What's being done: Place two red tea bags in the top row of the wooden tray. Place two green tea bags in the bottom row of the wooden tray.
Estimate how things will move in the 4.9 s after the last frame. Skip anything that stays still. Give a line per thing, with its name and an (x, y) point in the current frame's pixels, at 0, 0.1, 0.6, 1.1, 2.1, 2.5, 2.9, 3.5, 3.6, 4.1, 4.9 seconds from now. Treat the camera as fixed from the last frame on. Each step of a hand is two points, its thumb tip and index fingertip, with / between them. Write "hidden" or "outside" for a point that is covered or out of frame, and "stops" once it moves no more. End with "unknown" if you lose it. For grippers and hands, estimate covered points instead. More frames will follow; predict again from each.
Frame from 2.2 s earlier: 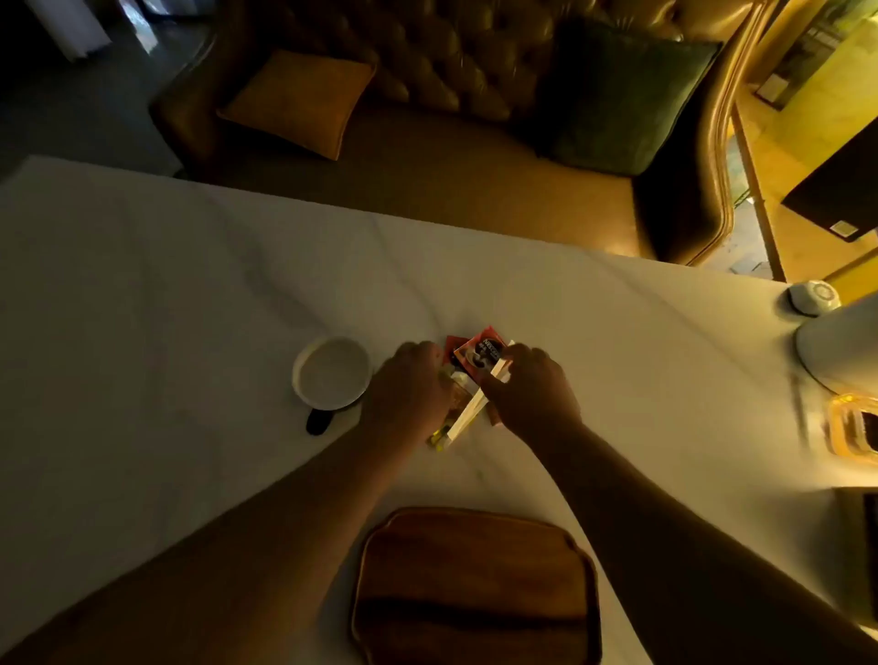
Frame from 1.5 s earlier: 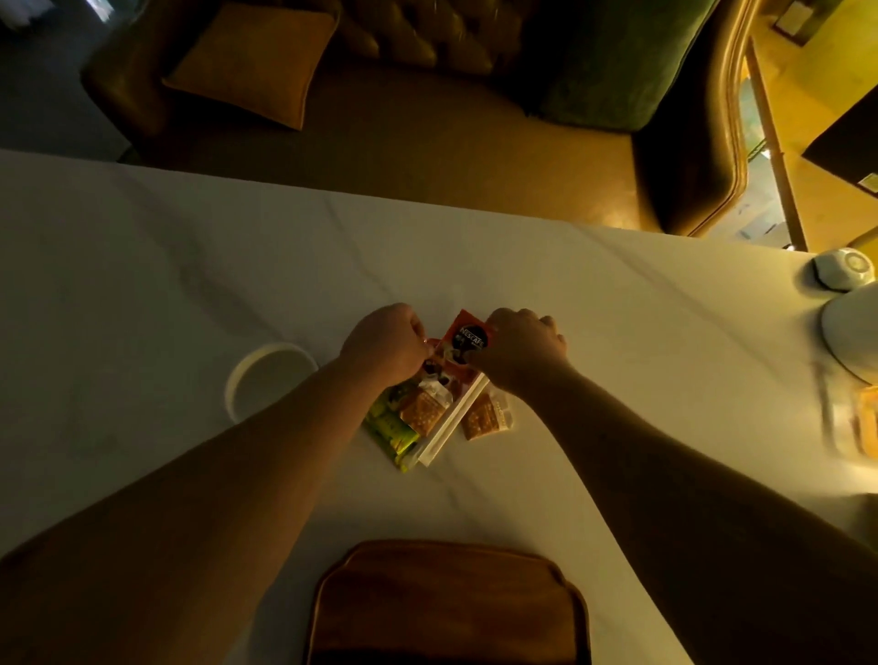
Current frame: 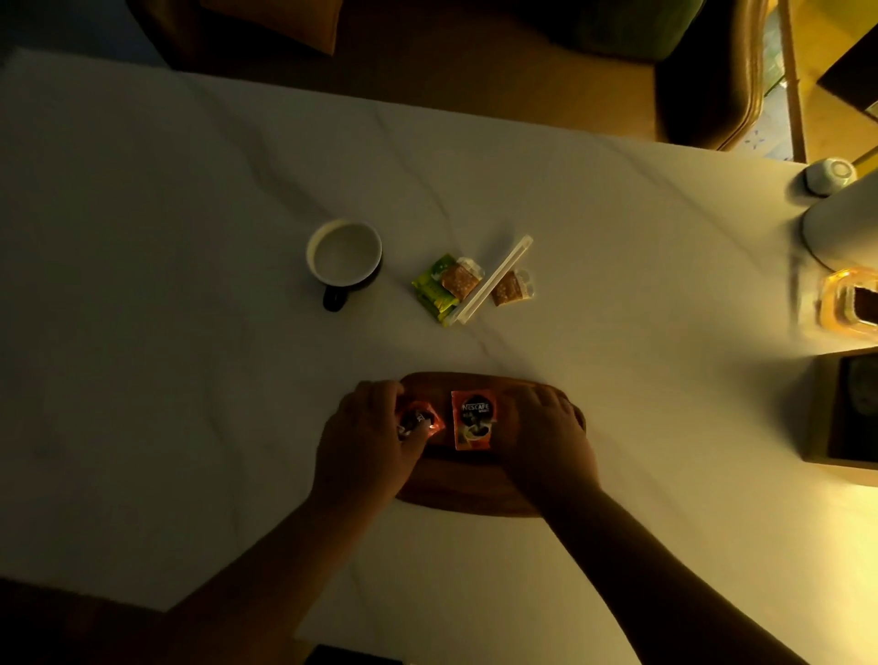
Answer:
red Nescafe sachet: (418, 421) (427, 426) (418, 418) (413, 401) (418, 392) (416, 399) stops
red Nescafe sachet: (475, 418) (474, 419) (474, 421) (471, 408) (463, 397) stops
green Lipton tea bag: (435, 295) (435, 295) (435, 295) (435, 295) (435, 295) (435, 295) (441, 289) (454, 282) (456, 280) (442, 305) (411, 471)
green Lipton tea bag: (438, 280) (438, 280) (438, 280) (438, 280) (438, 280) (438, 280) (442, 273) (471, 221) (490, 215) (552, 342) (466, 468)
left hand: (422, 425)/(397, 396) (419, 451)/(407, 421) (423, 482)/(418, 433) (431, 459)/(423, 410) (433, 423)/(423, 403) (428, 317)/(413, 300) (446, 301)/(418, 285) (457, 293)/(423, 276) (454, 289)/(429, 275) (429, 310)/(426, 337) (404, 468)/(376, 465)
right hand: (490, 422)/(502, 389) (483, 448)/(484, 404) (476, 480)/(462, 418) (462, 474)/(455, 414) (448, 438)/(450, 399) (450, 283)/(463, 270) (435, 275)/(469, 250) (483, 213)/(489, 207) (507, 201)/(512, 196) (556, 347)/(557, 321) (468, 470)/(478, 430)

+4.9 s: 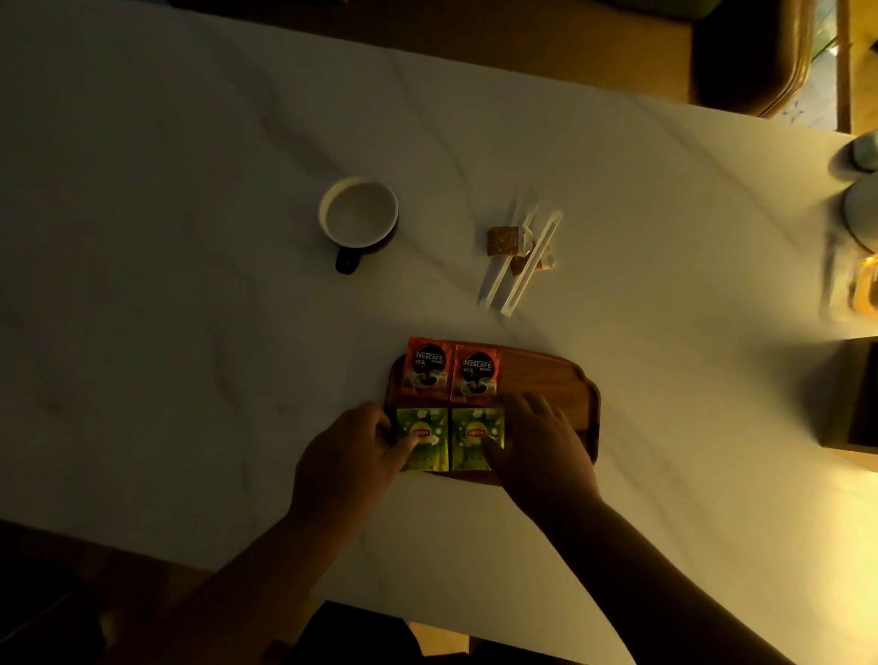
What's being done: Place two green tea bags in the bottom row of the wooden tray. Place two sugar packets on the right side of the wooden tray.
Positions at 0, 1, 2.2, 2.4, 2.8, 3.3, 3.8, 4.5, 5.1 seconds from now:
brown sugar packet: (509, 241) (509, 241) (517, 238) (519, 238) (506, 226) (491, 411) (516, 420) (518, 443) (515, 437)
brown sugar packet: (532, 262) (532, 262) (530, 264) (530, 262) (586, 231) (524, 392) (521, 382) stops
left hand: (415, 436)/(387, 431) (434, 485)/(429, 435) (513, 237)/(503, 217) (512, 236)/(501, 224) (507, 232)/(496, 233) (482, 411)/(482, 407) (509, 419)/(509, 415) (519, 436)/(491, 443) (502, 484)/(517, 443)
right hand: (480, 440)/(491, 402) (474, 506)/(462, 457) (548, 262)/(550, 269) (548, 256)/(554, 259) (598, 233)/(605, 242) (537, 372)/(541, 373) (536, 397)/(537, 409) (524, 428)/(534, 437) (541, 499)/(524, 450)

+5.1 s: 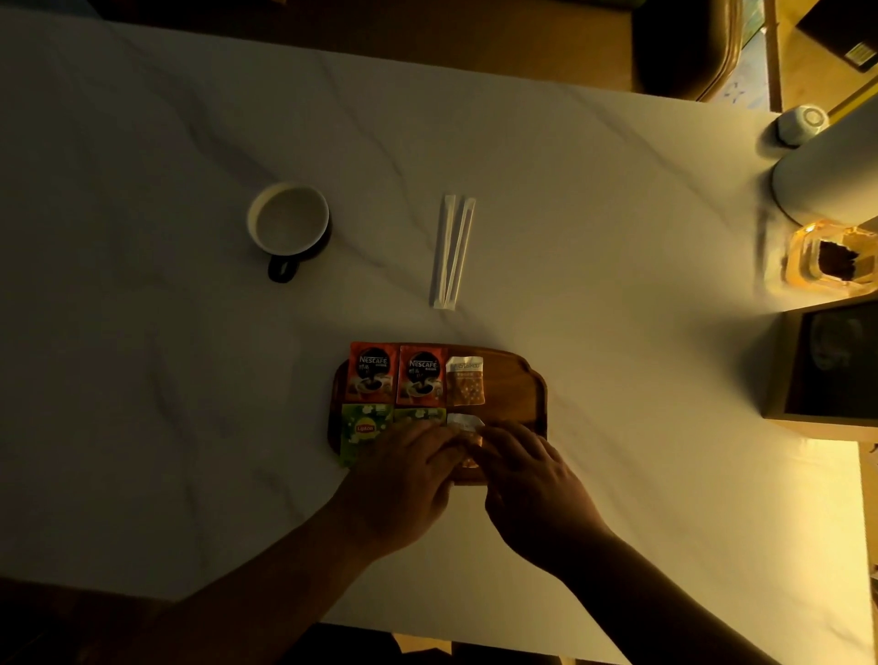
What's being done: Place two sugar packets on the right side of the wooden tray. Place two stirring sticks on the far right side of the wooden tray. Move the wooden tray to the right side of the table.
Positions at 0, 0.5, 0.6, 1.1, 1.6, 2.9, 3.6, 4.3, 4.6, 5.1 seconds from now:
red Nescafe sachet: (372, 373) (372, 373) (372, 373) (372, 373) (372, 373) (372, 373) (372, 373) (372, 373) (388, 362) (567, 348)
red Nescafe sachet: (421, 374) (421, 374) (421, 374) (421, 374) (421, 374) (421, 374) (421, 374) (423, 375) (439, 370) (598, 389)
green Lipton tea bag: (364, 432) (364, 432) (364, 432) (364, 432) (364, 432) (364, 432) (364, 432) (366, 436) (376, 425) (518, 386)
green Lipton tea bag: (420, 415) (420, 415) (420, 415) (420, 415) (420, 415) (420, 415) (420, 415) (418, 440) (428, 437) (556, 435)
brown sugar packet: (465, 433) (466, 439) (466, 439) (466, 439) (466, 439) hidden hidden (466, 440) (476, 442) (576, 470)
brown sugar packet: (465, 380) (465, 380) (465, 380) (465, 380) (465, 380) (465, 380) (465, 380) (466, 381) (482, 381) (623, 429)
white wrapped stirring stick: (444, 251) (444, 251) (444, 251) (447, 243) (445, 242) (509, 417) (505, 414) (498, 415) (510, 423) (620, 484)
white wrapped stirring stick: (461, 252) (461, 252) (461, 252) (462, 247) (531, 278) (517, 416) (514, 414) (514, 418) (527, 426) (629, 496)
wooden tray: (438, 414) (438, 414) (438, 414) (438, 414) (438, 414) (438, 414) (438, 414) (440, 414) (452, 412) (581, 435)
left hand: (450, 482)/(464, 440) (435, 289)/(427, 293) (432, 262)/(423, 265) (441, 251)/(423, 257) (441, 252)/(435, 258) (496, 471)/(505, 428) (504, 462)/(502, 417) (333, 402)/(327, 397) (344, 386)/(337, 378) (522, 334)/(517, 327)
right hand: (494, 494)/(473, 446) (475, 300)/(476, 299) (468, 268)/(473, 274) (462, 259)/(471, 263) (529, 289)/(531, 297) (531, 479)/(507, 432) (517, 460)/(506, 427) (541, 411)/(543, 407) (556, 423)/(558, 421) (661, 523)/(660, 525)

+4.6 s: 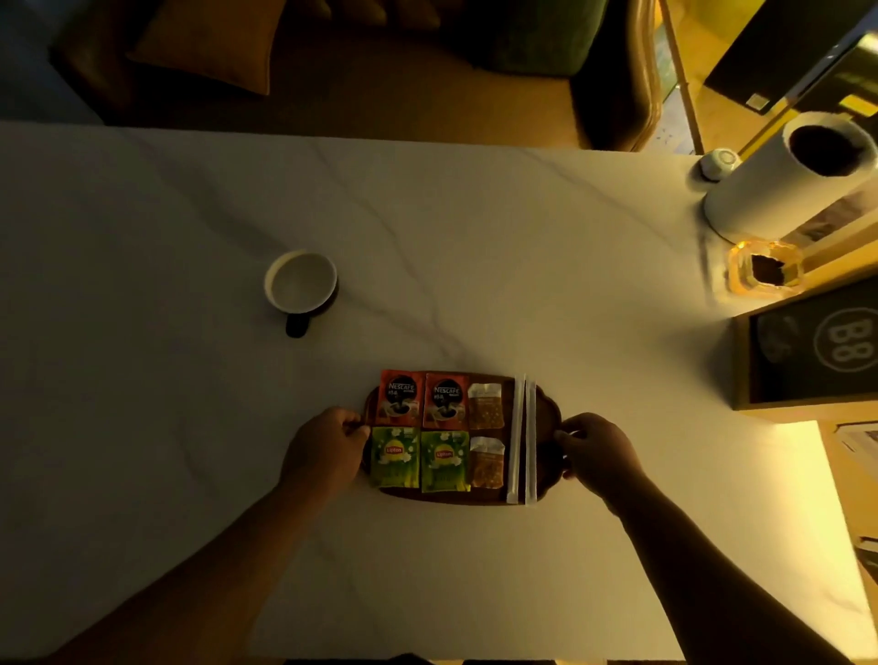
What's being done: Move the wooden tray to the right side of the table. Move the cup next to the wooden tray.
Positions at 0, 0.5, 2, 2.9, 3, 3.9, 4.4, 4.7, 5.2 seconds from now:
red Nescafe sachet: (401, 398) (558, 367) (711, 364) stops
red Nescafe sachet: (446, 400) (587, 401) (716, 408) stops
green Lipton tea bag: (395, 457) (519, 406) (657, 365) stops
green Lipton tea bag: (444, 461) (555, 445) (665, 409) stops
brown sugar packet: (487, 462) (582, 476) (667, 449) (676, 449) stops
brown sugar packet: (486, 406) (617, 435) (723, 447) stops
white wrapped stirring stick: (516, 440) (623, 484) (701, 478) stops
white wrapped stirring stick: (531, 441) (637, 495) (702, 494) stops
wooden tray: (462, 437) (582, 443) (695, 431) stops
dark cup with white interior: (302, 284) (302, 284) (302, 284) (302, 284) (302, 284) (310, 287) (642, 476) (774, 568) (766, 577)
left hand: (362, 424)/(354, 418) (516, 359)/(510, 354) (682, 329)/(672, 328) (494, 447)/(476, 396) (451, 460)/(428, 399) (361, 464)/(331, 409) (525, 495)/(516, 426) (612, 503)/(605, 431) (623, 504)/(613, 430)
right hand: (556, 435)/(558, 433) (662, 514)/(661, 517) (716, 523)/(710, 531) (563, 414)/(565, 429) (478, 389)/(479, 392) (319, 326)/(308, 338) (599, 511)/(581, 505) (717, 575)/(699, 563) (708, 575)/(694, 565)

